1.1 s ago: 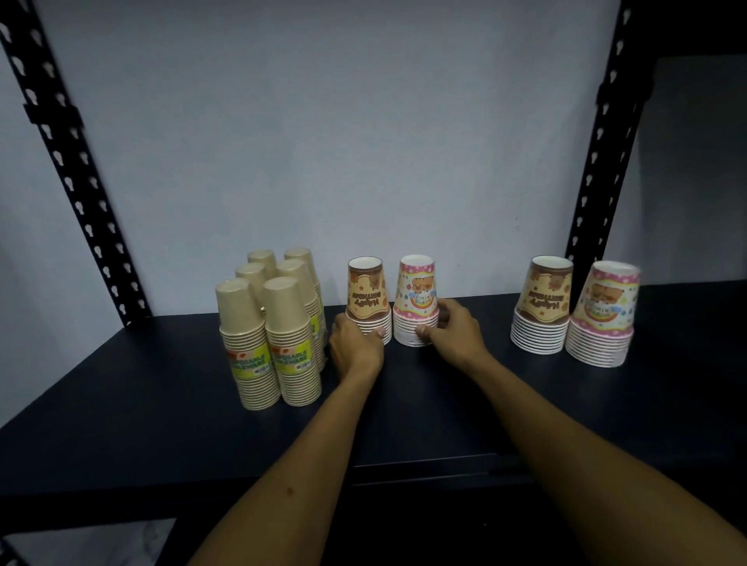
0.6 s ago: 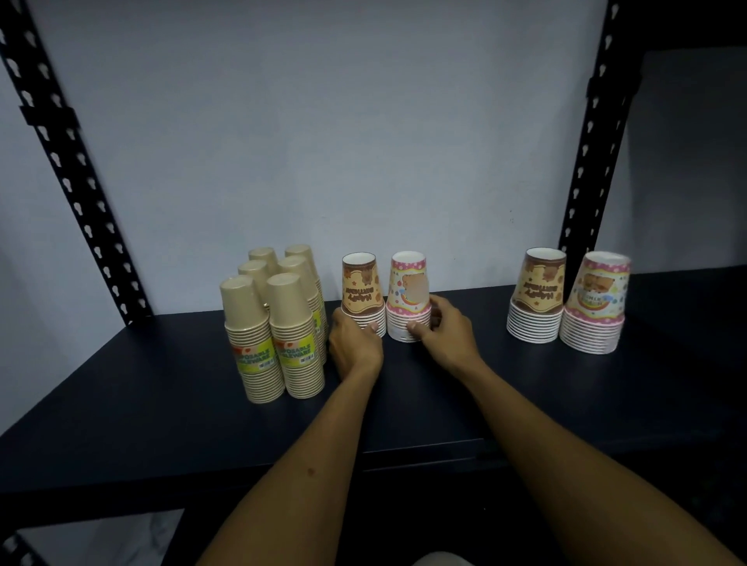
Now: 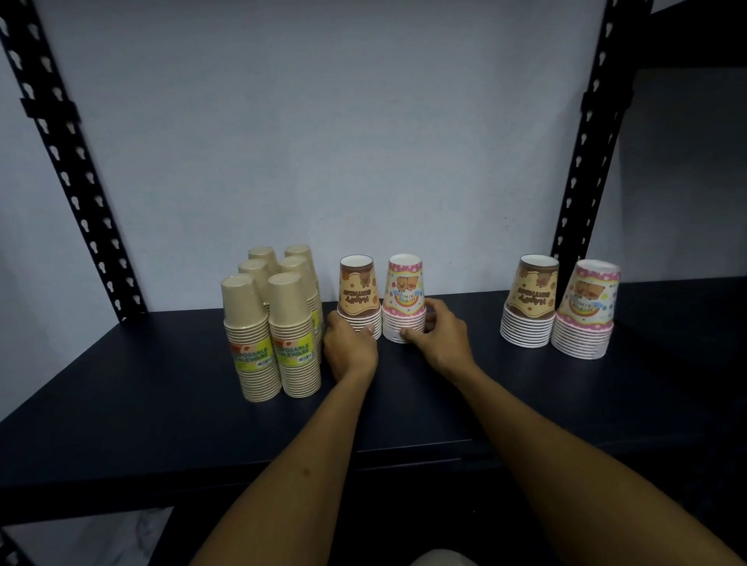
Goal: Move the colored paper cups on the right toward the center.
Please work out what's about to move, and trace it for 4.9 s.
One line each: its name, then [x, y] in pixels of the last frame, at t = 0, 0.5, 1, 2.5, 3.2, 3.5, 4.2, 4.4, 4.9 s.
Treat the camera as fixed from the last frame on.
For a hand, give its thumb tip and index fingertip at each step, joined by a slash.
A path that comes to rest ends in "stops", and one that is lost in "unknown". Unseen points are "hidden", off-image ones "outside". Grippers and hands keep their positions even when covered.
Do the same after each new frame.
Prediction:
brown birthday paper cup stack: [531, 301] [531, 301] [531, 301] [531, 301] [531, 301] [531, 301] [519, 304] [491, 313] [384, 327]
pink patterned paper cup stack: [587, 308] [587, 308] [587, 308] [587, 308] [587, 308] [587, 308] [574, 309] [544, 314] [434, 319]
left hand: [366, 328]/[343, 320] [367, 328]/[344, 321] [367, 329]/[343, 319] [370, 333]/[342, 324] [468, 343]/[458, 328] [520, 332]/[492, 307] [529, 333]/[498, 303] [502, 343]/[472, 315] [397, 355]/[374, 327]
right hand: [402, 330]/[421, 302] [400, 330]/[421, 310] [401, 329]/[421, 311] [437, 340]/[443, 323] [522, 354]/[524, 334] [597, 345]/[631, 324] [569, 340]/[584, 309] [543, 346]/[554, 313] [429, 352]/[442, 315]

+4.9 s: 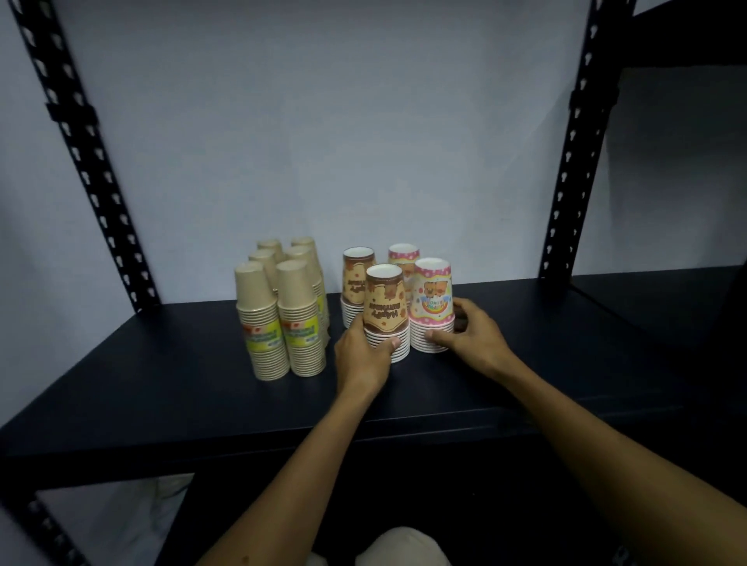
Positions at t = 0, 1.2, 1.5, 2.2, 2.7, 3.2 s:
brown birthday paper cup stack: [385, 312] [369, 309] stops
pink patterned paper cup stack: [432, 305] [416, 305] stops
left hand: [398, 337]/[376, 313] [376, 341]/[352, 324] [378, 340]/[351, 326] [377, 340]/[349, 328] [378, 343]/[349, 333] [330, 381]/[326, 375]
right hand: [427, 334]/[439, 301] [417, 340]/[430, 305] [417, 339]/[429, 305] [417, 339]/[429, 304] [417, 340]/[429, 305] [417, 352]/[434, 316]

